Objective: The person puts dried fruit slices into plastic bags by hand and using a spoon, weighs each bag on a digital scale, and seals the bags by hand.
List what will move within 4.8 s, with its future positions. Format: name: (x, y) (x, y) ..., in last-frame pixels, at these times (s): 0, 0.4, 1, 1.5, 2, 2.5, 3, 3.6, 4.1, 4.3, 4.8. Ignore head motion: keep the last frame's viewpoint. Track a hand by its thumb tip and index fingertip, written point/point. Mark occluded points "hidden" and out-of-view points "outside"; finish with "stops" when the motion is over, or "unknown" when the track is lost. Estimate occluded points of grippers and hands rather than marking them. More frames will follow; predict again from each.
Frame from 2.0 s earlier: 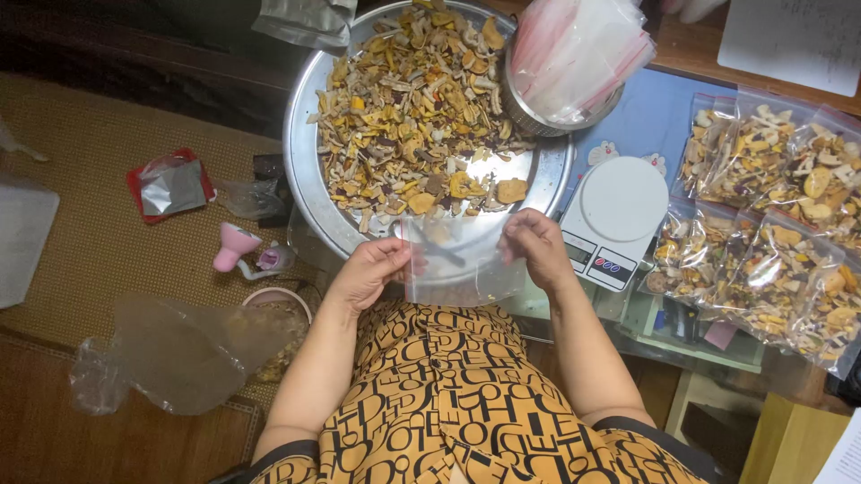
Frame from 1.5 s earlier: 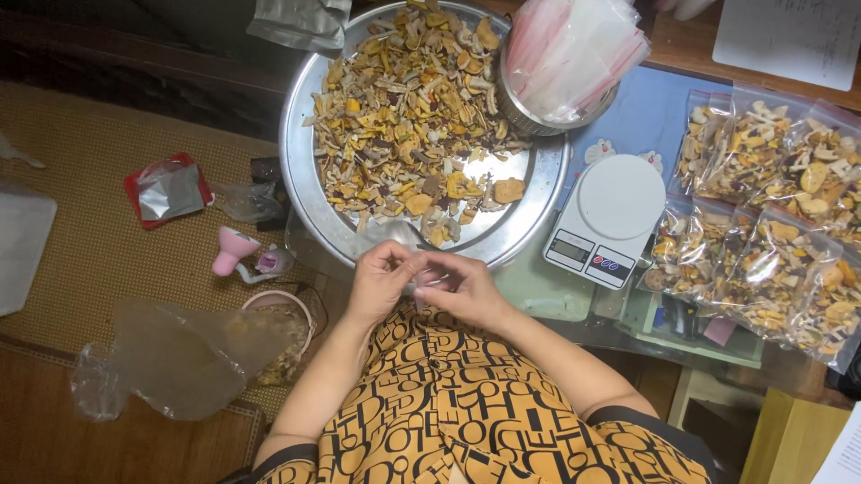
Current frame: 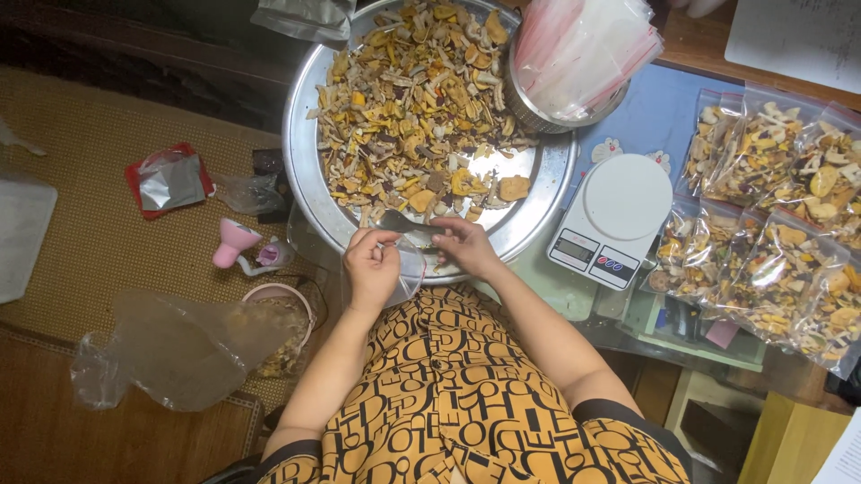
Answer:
clear zip bag with red seal: (398, 272) (393, 277) (391, 272) (391, 271) (387, 260) (399, 251) (392, 252) (394, 250) (402, 242) (407, 244) (399, 249)
metal spoon: (410, 225) (411, 228) (425, 238) (449, 192) (453, 177) (412, 226) (480, 235) (488, 165) (473, 176) (441, 210) (439, 207)
left hand: (386, 252)/(399, 239) (379, 257)/(390, 242) (378, 255)/(388, 240) (381, 249)/(390, 237) (382, 235)/(389, 220) (392, 229)/(394, 213) (380, 234)/(379, 218) (380, 236)/(381, 218) (389, 229)/(389, 212) (396, 225)/(396, 209) (379, 233)/(377, 215)
right hand: (433, 238)/(432, 220) (433, 235)/(442, 225) (444, 212)/(440, 213) (497, 175)/(493, 178) (500, 165)/(492, 161) (450, 221)/(445, 216) (535, 200)/(528, 204) (532, 146)/(527, 145) (527, 158)/(520, 158) (488, 189)/(481, 190) (497, 196)/(489, 196)

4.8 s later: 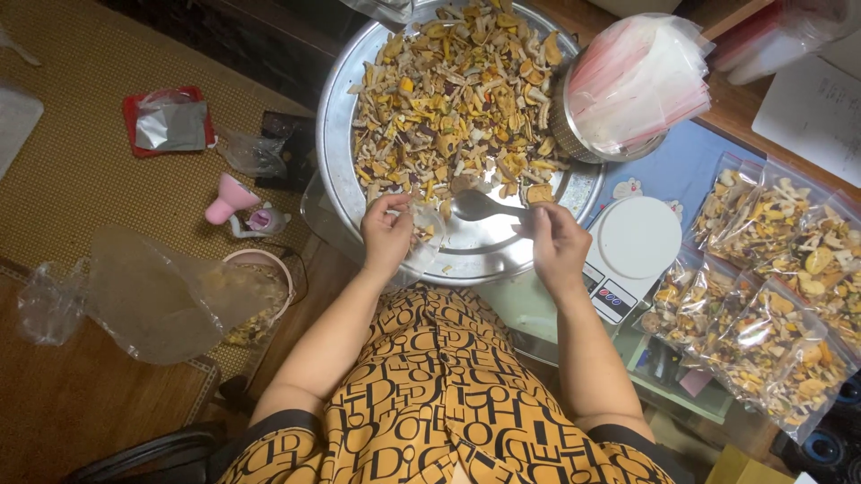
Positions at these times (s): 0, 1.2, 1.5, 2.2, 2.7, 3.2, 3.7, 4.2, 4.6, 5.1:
metal spoon: (492, 208) (507, 170) (482, 211) (589, 210) (530, 181) (527, 166) (472, 224) (503, 196) (510, 157) (522, 155)
left hand: (405, 218)/(408, 200) (412, 217)/(416, 200) (422, 214)/(427, 197) (414, 218)/(417, 199) (411, 220)/(413, 201) (415, 217)/(418, 198) (419, 219)/(422, 198) (411, 220)/(415, 201) stops
right hand: (540, 211)/(531, 208) (558, 163)/(551, 161) (514, 198)/(508, 197) (614, 217)/(613, 212) (559, 181)/(557, 179) (572, 174)/(567, 170) (506, 244)/(495, 235) (538, 190)/(533, 193) (550, 154)/(546, 153) (570, 153)/(565, 152)

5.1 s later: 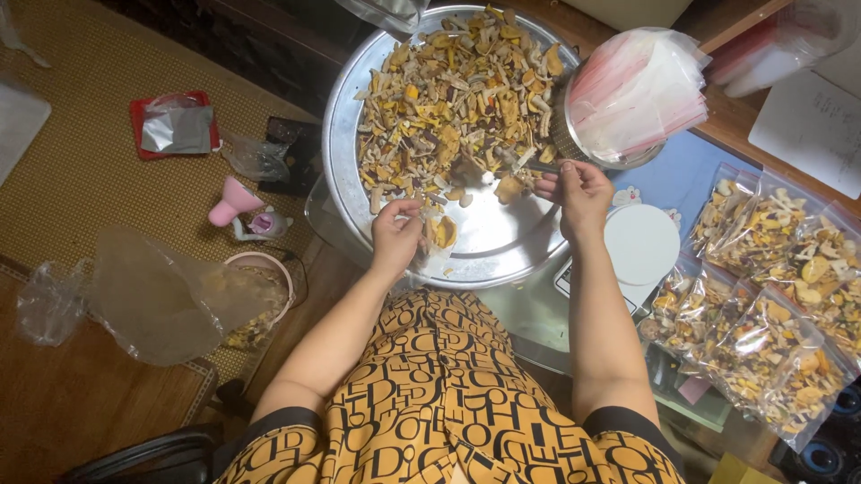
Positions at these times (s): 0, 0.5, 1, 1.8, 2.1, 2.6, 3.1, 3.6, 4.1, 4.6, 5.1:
clear zip bag with red seal: (435, 237) (446, 244) (431, 249) (435, 244) (436, 237) (437, 248) (445, 217) (511, 259) (659, 253) (643, 258) (644, 260)
metal spoon: (525, 164) (458, 238) (524, 228) (536, 174) (530, 183) (460, 235) (487, 227) stops
left hand: (416, 224)/(420, 205) (436, 225)/(441, 205) (420, 228)/(423, 206) (422, 226)/(426, 206) (424, 221)/(429, 201) (427, 223)/(431, 199) (430, 208)/(431, 182) (505, 257)/(529, 222) (473, 238)/(478, 212) (443, 227)/(446, 206) (438, 224)/(440, 206)
right hand: (571, 163)/(566, 161) (475, 250)/(467, 244) (568, 225)/(562, 224) (579, 180)/(574, 177) (578, 187)/(573, 185) (488, 254)/(478, 246) (513, 235)/(509, 231) (521, 272)/(512, 250) (658, 287)/(667, 277) (641, 312)/(641, 308) (627, 331)/(626, 326)

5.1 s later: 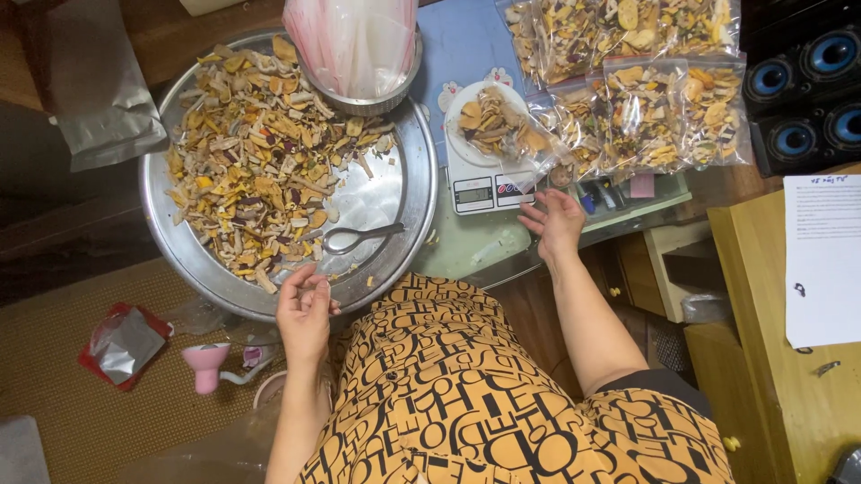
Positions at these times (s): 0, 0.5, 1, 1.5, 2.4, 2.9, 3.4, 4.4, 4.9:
clear zip bag with red seal: (507, 133) (507, 133) (507, 133) (510, 126) (383, 262) (383, 274) (382, 281) (373, 281) (364, 272)
left hand: (322, 282)/(310, 268) (329, 289)/(320, 276) (328, 285)/(324, 271) (323, 278)/(320, 266) (376, 277)/(362, 216) (370, 256)/(373, 244) (371, 271)/(374, 261) (352, 264)/(356, 262) (309, 255)/(326, 249)
right hand: (553, 194)/(550, 189) (447, 244)/(444, 228) (415, 237)/(420, 239) (533, 168)/(544, 168) (409, 248)/(404, 252) (409, 261)/(407, 228) (393, 265)/(391, 257) (380, 264)/(382, 256) (390, 253)/(386, 249)

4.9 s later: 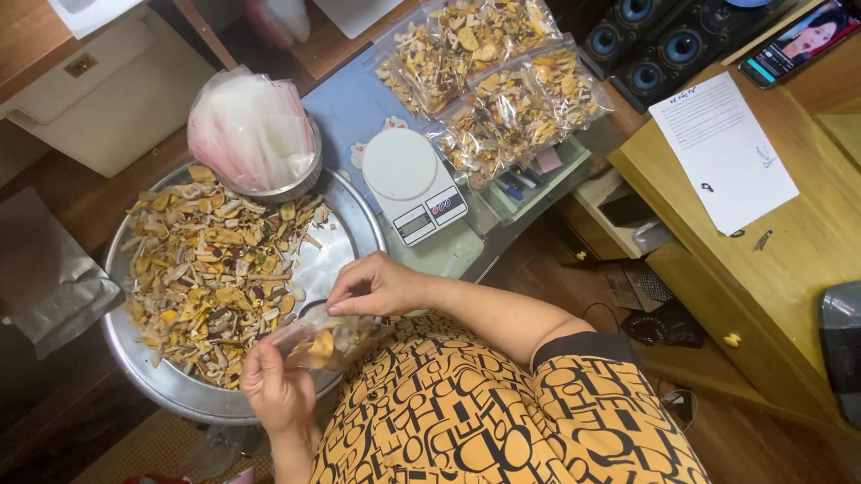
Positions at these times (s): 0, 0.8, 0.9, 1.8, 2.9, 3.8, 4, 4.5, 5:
clear zip bag with red seal: (327, 342) (322, 336) (322, 338) (344, 342) (335, 313) (412, 179) (449, 91) (450, 34) (451, 33)
left hand: (267, 348)/(281, 336) (284, 347)/(285, 341) (286, 345)/(287, 343) (335, 333)/(330, 335) (312, 320)/(312, 303) (283, 328)/(293, 321) (285, 324)/(293, 318) (305, 326)/(312, 316) (294, 357)/(299, 348)
right hand: (338, 313)/(333, 312) (338, 321)/(332, 318) (337, 323)/(331, 321) (344, 333)/(340, 328) (356, 322)/(352, 299) (429, 186)/(428, 168) (460, 96)/(465, 79) (478, 51)/(500, 43) (330, 150)/(329, 145)

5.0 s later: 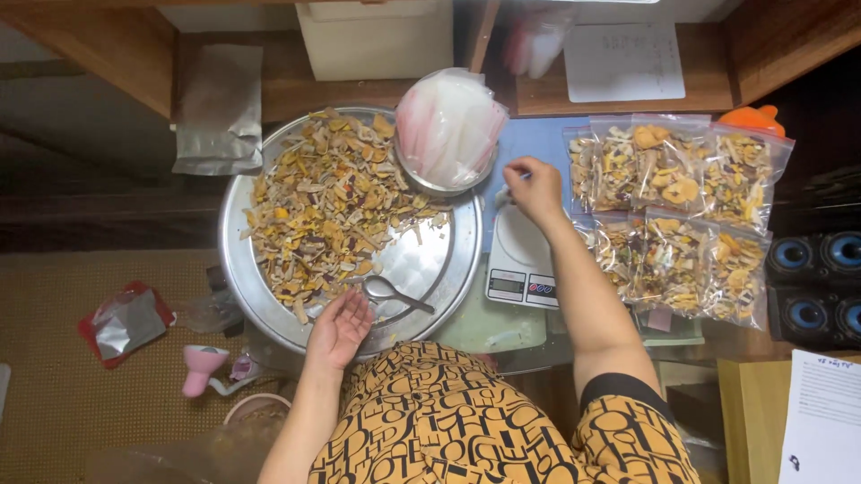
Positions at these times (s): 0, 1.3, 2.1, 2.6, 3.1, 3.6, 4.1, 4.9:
clear zip bag with red seal: hidden (377, 303) (348, 290) (345, 290) (345, 309) (327, 299) (344, 293) (321, 316)
left hand: (342, 295)/(350, 292) (315, 290)/(360, 287) (324, 283)/(315, 287) (342, 286)/(330, 308) (333, 290)/(332, 313) (355, 305)/(358, 317) (349, 312)/(337, 318) (296, 322)/(304, 313)
right hand: (502, 174)/(504, 169) (393, 298)/(405, 305) (399, 265)/(403, 251) (359, 327)/(353, 268) (364, 295)/(363, 285) (351, 326)/(350, 299) (380, 306)/(373, 295) (426, 303)/(428, 281)

